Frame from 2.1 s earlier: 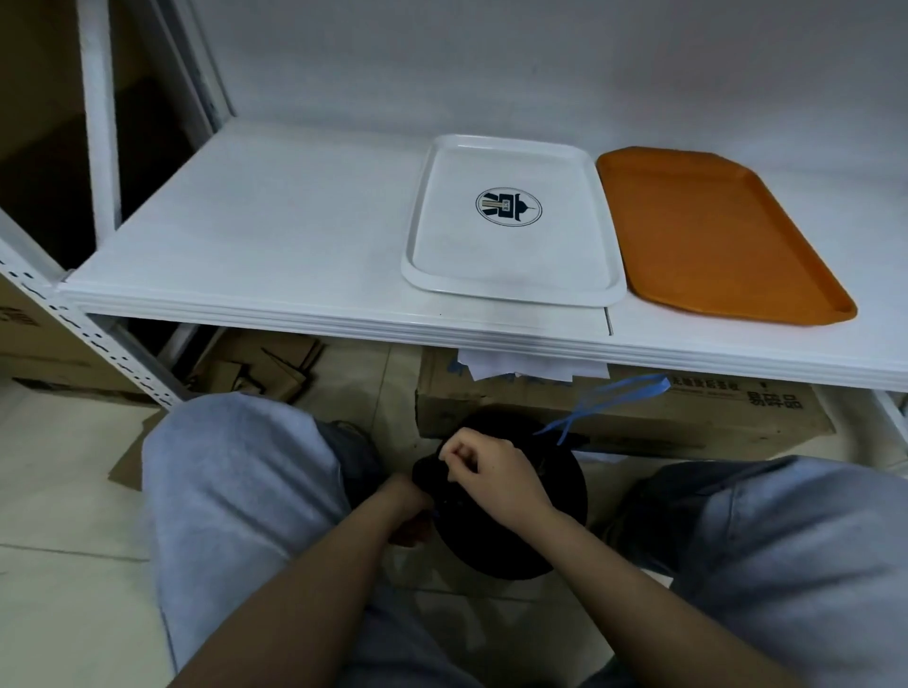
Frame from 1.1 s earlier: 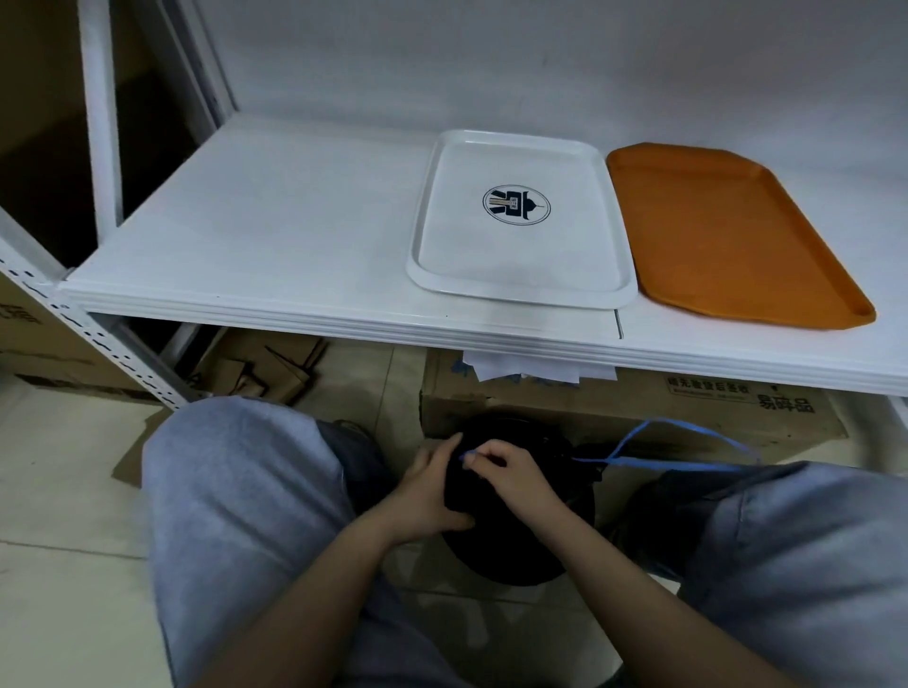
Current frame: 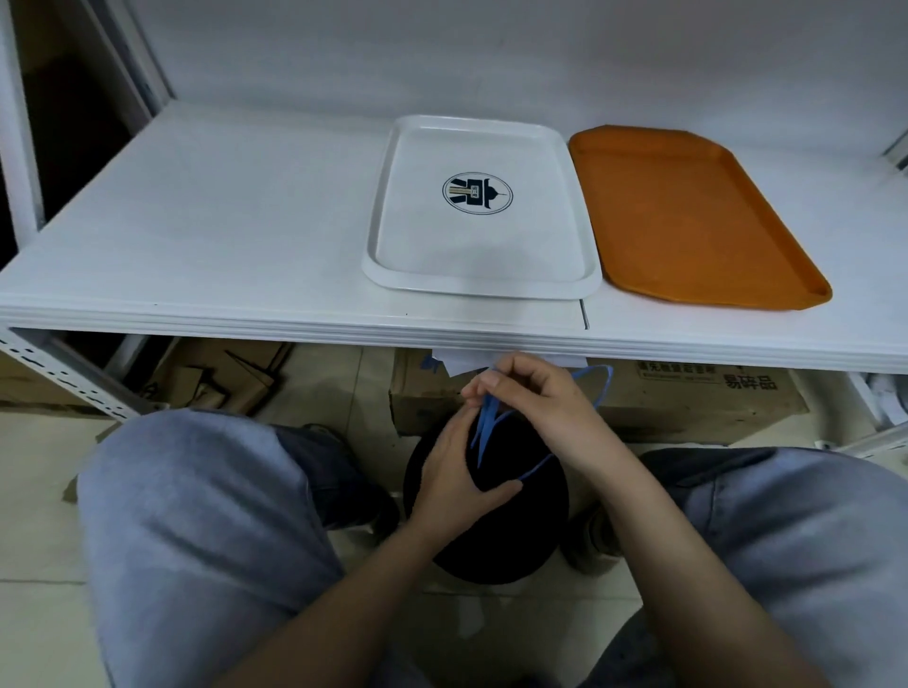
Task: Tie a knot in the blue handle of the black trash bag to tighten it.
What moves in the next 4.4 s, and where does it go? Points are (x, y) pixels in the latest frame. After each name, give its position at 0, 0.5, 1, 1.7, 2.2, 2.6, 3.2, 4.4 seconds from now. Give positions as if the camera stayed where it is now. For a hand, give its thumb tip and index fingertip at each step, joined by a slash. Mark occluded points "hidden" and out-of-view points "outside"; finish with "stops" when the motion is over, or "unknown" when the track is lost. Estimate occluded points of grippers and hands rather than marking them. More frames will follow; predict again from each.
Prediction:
left hand: (522, 474)/(489, 402) (504, 469)/(507, 464) (499, 466)/(501, 440) (509, 460)/(513, 452) (539, 489)/(506, 415) (533, 446)/(508, 470) (516, 457)/(521, 441) (485, 430)/(500, 433)
right hand: (483, 374)/(478, 391) (483, 380)/(487, 382) (581, 428)/(618, 408) (554, 419)/(551, 417) (529, 383)/(531, 418) (503, 379)/(512, 422) (544, 351)/(519, 359) (522, 421)/(510, 425)

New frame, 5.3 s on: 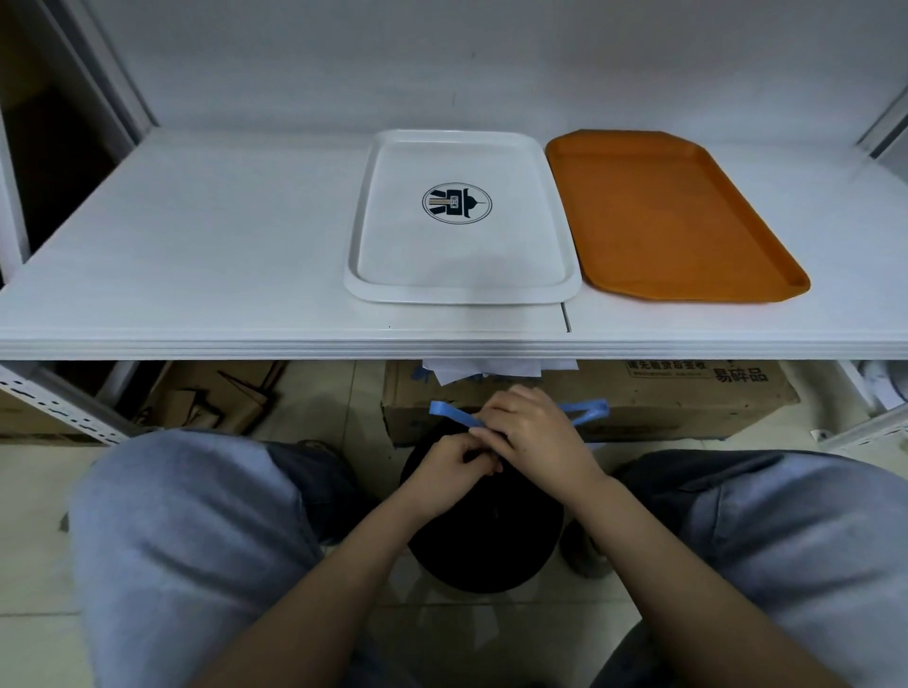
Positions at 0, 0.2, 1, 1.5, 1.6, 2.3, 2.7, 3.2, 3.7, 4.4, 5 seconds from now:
left hand: (493, 452)/(503, 466) (490, 440)/(500, 464) (481, 435)/(497, 442) (492, 451)/(499, 448) (490, 457)/(494, 453) (464, 447)/(473, 437) (477, 449)/(468, 446) (472, 443)/(470, 444) (464, 436)/(463, 438) (470, 443)/(475, 457) (472, 434)/(481, 446)
right hand: (473, 422)/(480, 427) (463, 419)/(469, 423) (504, 442)/(524, 474) (498, 484)/(515, 521) (514, 439)/(511, 456) (481, 457)/(483, 443) (486, 446)/(466, 440) (483, 443)/(480, 447) (497, 429)/(478, 431) (483, 448)/(475, 444) (476, 446)/(475, 434)

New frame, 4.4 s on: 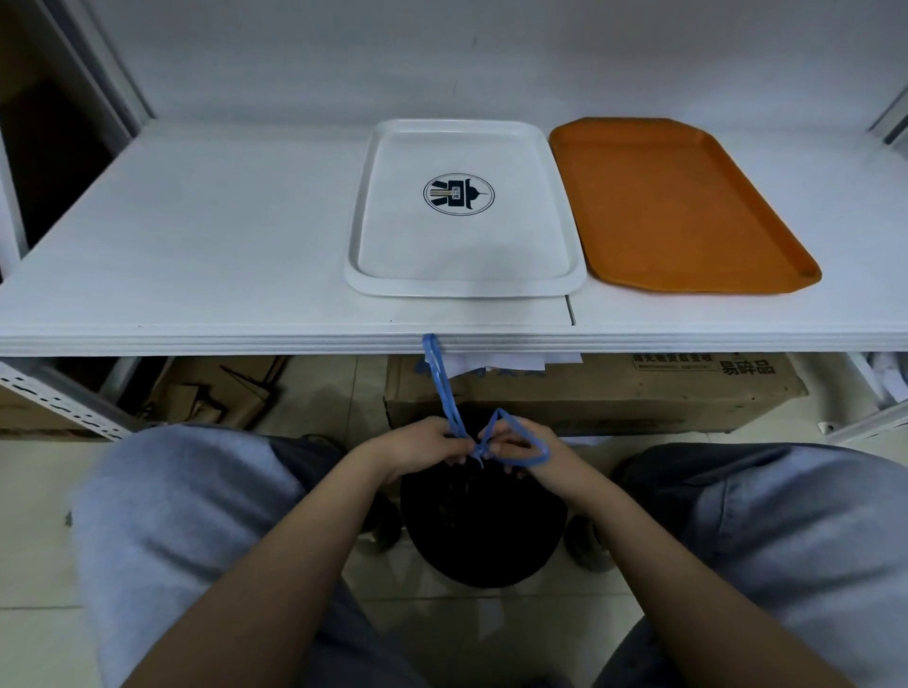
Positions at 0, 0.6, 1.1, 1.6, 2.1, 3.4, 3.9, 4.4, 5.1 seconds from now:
left hand: (474, 438)/(479, 453) (475, 430)/(484, 442) (471, 421)/(485, 443) (459, 401)/(466, 424) (471, 417)/(483, 426) (463, 425)/(462, 421) (470, 444)/(458, 431) (468, 438)/(467, 442) (465, 437)/(462, 439)
right hand: (487, 443)/(478, 440) (480, 442)/(478, 430) (501, 410)/(494, 421) (510, 403)/(500, 416) (487, 453)/(483, 451) (469, 435)/(470, 438) (473, 447)/(455, 427) (505, 407)/(494, 407) (489, 408)/(486, 419)

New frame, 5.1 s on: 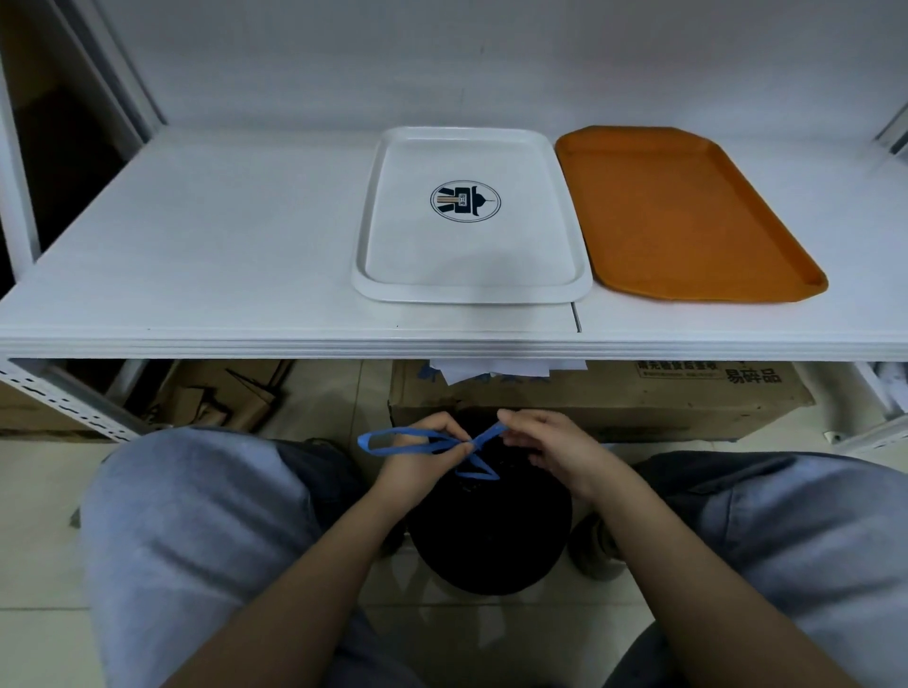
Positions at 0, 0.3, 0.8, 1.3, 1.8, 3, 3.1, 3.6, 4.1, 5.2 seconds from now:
left hand: (470, 443)/(467, 445) (475, 448)/(472, 448) (475, 452)/(473, 454) (460, 440)/(474, 442) (446, 455)/(430, 482) (499, 441)/(508, 435) (495, 436)/(509, 433) (502, 427)/(520, 440) (506, 438)/(514, 463) (489, 441)/(496, 439)
right hand: (494, 413)/(491, 425) (508, 411)/(506, 420) (527, 401)/(520, 400) (540, 396)/(560, 432) (571, 399)/(572, 417) (512, 379)/(504, 408) (521, 374)/(513, 400) (515, 382)/(511, 414) (474, 389)/(462, 405) (505, 445)/(512, 479)

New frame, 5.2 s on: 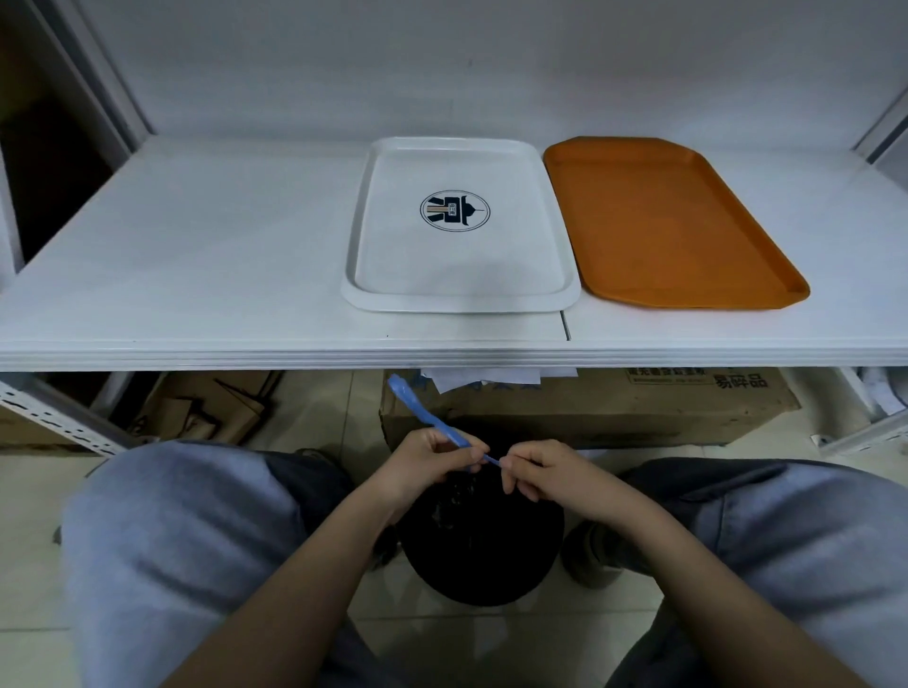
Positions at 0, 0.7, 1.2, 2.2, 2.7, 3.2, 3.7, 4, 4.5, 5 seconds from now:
black trash bag with blue drawstring handles: (481, 519) (480, 516) (480, 517) (482, 511) (481, 512) (482, 516) (482, 516) (477, 516) (483, 516) (488, 498)
left hand: (480, 450)/(487, 448) (484, 457)/(479, 449) (461, 444)/(462, 441) (479, 440)/(481, 441) (452, 433)/(457, 442) (444, 444)/(446, 454) (432, 454)/(438, 462) (415, 422)/(424, 423) (466, 454)/(473, 475) (475, 475)/(453, 459)
right hand: (496, 455)/(503, 489) (478, 459)/(467, 450) (468, 454)/(472, 460) (487, 445)/(481, 441) (515, 432)/(506, 426) (517, 429)/(514, 428) (518, 429)/(509, 424) (474, 479)/(490, 427) (525, 459)/(507, 465) (504, 465)/(496, 461)

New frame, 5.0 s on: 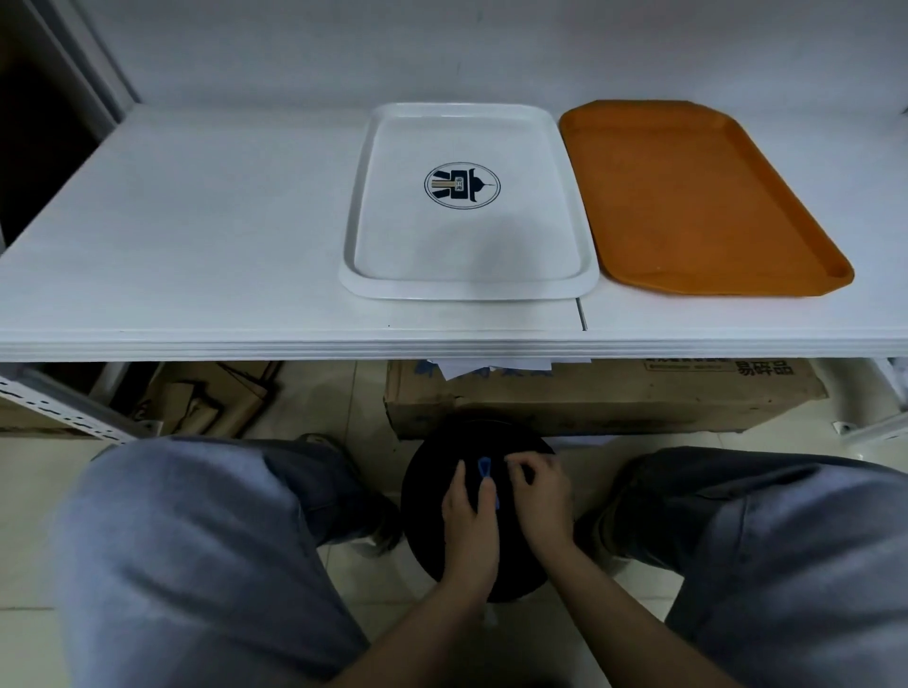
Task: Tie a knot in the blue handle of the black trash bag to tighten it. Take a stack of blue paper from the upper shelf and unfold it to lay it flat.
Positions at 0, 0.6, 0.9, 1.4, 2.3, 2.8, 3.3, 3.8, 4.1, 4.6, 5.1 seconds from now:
black trash bag with blue drawstring handles: (497, 508) (488, 492) (491, 490) (489, 495) (504, 585) (504, 585) hidden hidden hidden hidden hidden
left hand: (482, 472)/(459, 453) (490, 430)/(505, 437) (481, 481)/(470, 469) (489, 489)/(488, 479) (486, 492)/(479, 481) (494, 355)/(496, 368) outside unknown
right hand: (513, 460)/(504, 455) (482, 471)/(495, 451) (507, 474)/(526, 443) (488, 494)/(501, 467) (504, 479)/(512, 473) (532, 340)/(543, 347) outside unknown

